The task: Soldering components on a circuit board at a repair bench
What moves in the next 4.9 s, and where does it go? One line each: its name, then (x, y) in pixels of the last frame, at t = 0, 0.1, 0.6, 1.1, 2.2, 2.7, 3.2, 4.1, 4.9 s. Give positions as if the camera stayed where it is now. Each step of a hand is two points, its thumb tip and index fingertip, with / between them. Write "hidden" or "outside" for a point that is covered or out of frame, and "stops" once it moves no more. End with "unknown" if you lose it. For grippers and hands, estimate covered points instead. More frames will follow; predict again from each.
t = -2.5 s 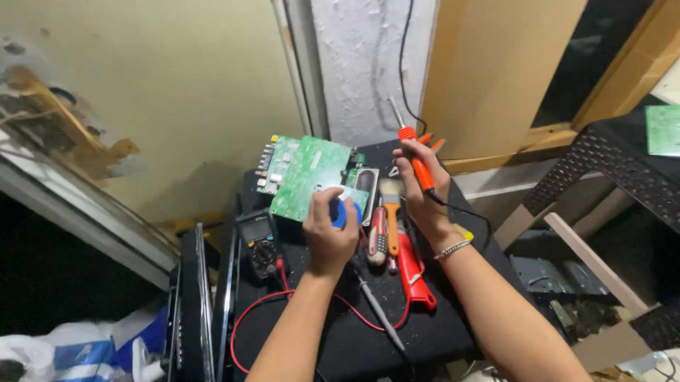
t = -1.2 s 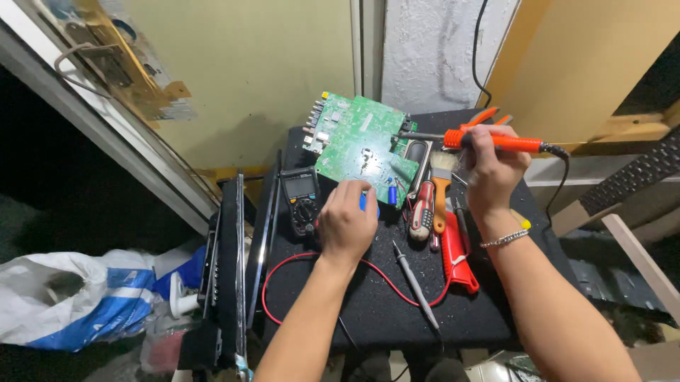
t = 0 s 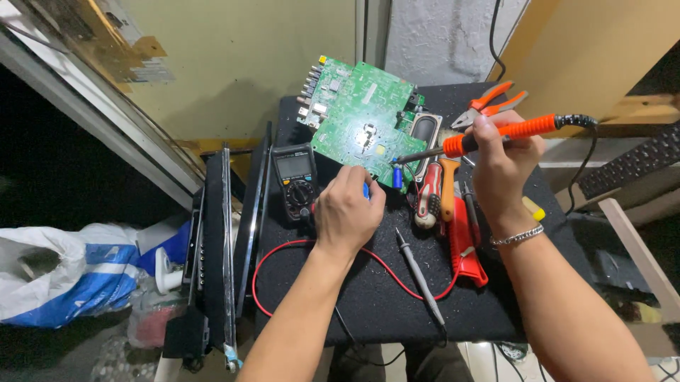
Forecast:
orange soldering iron: (478, 139) (478, 139) (469, 150) (461, 162) (459, 162) (458, 164) stops
right hand: (476, 117)/(471, 132) (476, 117)/(472, 132) (463, 128)/(462, 141) (445, 142)/(448, 155) (440, 145)/(445, 158) (439, 148)/(443, 161) (439, 146)/(443, 162) (433, 152)/(439, 166) (430, 154)/(437, 166)

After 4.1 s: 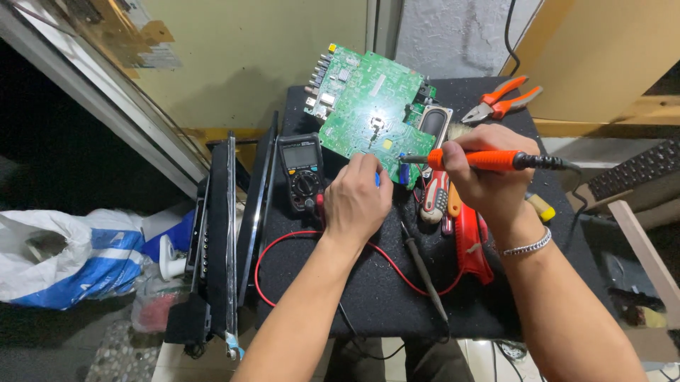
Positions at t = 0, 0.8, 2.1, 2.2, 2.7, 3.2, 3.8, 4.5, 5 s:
orange soldering iron: (467, 159) (467, 161) (471, 153) (471, 153) (471, 153) (474, 152) (474, 150) (475, 122) (453, 125)
blue solder wire spool: (377, 180) (380, 181) (382, 181) (382, 181) (379, 180) (379, 180) (379, 180) (388, 201) (395, 216)
left hand: (382, 174)/(376, 173) (386, 177)/(382, 169) (387, 178)/(383, 169) (387, 177)/(383, 169) (384, 176)/(380, 167) (384, 176)/(380, 168) (385, 176)/(381, 168) (395, 198)/(381, 194) (393, 182)/(367, 175)
right hand: (445, 143)/(451, 158) (442, 145)/(449, 159) (455, 132)/(456, 149) (454, 132)/(456, 149) (455, 130)/(456, 149) (457, 130)/(459, 147) (460, 126)/(459, 143) (452, 122)/(464, 95) (421, 146)/(435, 104)

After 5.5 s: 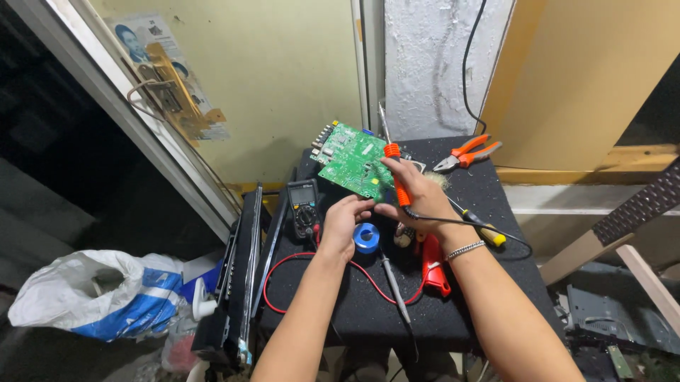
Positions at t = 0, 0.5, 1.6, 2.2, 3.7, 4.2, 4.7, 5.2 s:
orange soldering iron: (396, 168) (393, 168) (453, 164) (448, 164) (445, 166) stops
left hand: (368, 200)/(368, 194) (377, 205)/(372, 198) (369, 209)/(369, 213) stops
right hand: (376, 207)/(381, 157) (378, 209)/(378, 157) (449, 147)/(451, 157) (444, 147)/(445, 156) (440, 151)/(441, 159) stops

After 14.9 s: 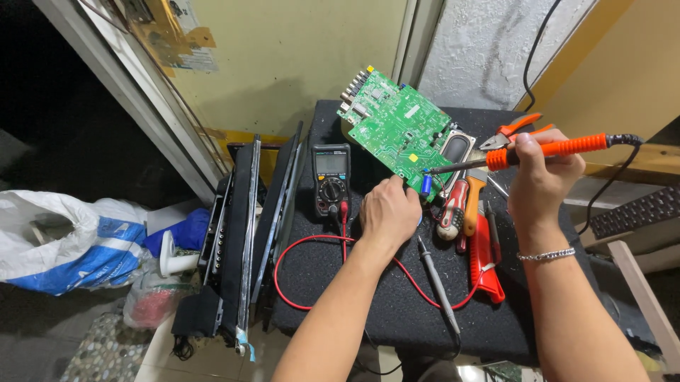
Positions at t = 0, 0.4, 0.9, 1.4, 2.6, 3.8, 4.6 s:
left hand: (408, 189)/(402, 196) (404, 189)/(403, 196) (408, 189)/(403, 194) (407, 191)/(402, 199) (409, 189)/(402, 198) (410, 193)/(405, 194) (408, 189)/(405, 179)

